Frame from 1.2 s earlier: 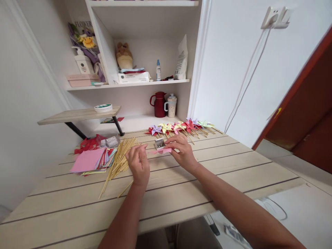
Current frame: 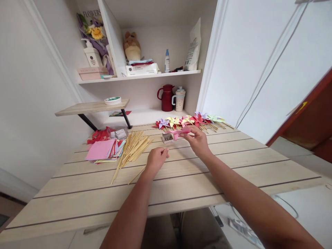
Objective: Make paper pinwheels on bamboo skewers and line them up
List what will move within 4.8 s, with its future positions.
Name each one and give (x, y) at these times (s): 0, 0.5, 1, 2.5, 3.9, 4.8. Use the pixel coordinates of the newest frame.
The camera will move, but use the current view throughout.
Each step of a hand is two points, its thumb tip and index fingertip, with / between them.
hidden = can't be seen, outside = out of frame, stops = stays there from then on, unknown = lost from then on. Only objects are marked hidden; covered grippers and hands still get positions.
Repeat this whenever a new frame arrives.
pink paper pinwheel: (180, 132) (181, 132) (180, 131) (182, 130) (184, 128) (190, 123)
left hand: (168, 149)/(168, 159) (154, 143)/(156, 151) (144, 146)/(145, 142) (146, 148)/(145, 149) (141, 143)/(143, 145) (182, 154)/(182, 145)
right hand: (181, 134)/(181, 133) (182, 133)/(182, 133) (182, 132)/(183, 133) (184, 131)/(183, 131) (184, 131)/(184, 129) (187, 125)/(190, 128)

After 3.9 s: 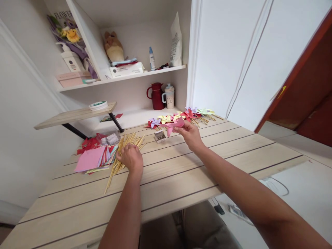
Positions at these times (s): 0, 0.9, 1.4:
pink paper pinwheel: (174, 126) (180, 121) (182, 117)
bamboo skewer: hidden (175, 149) (164, 139)
left hand: (134, 147)/(136, 148) (176, 152)/(175, 143) (165, 142)/(170, 141)
right hand: (174, 129)/(174, 127) (177, 122)/(180, 125) (181, 120)/(182, 122)

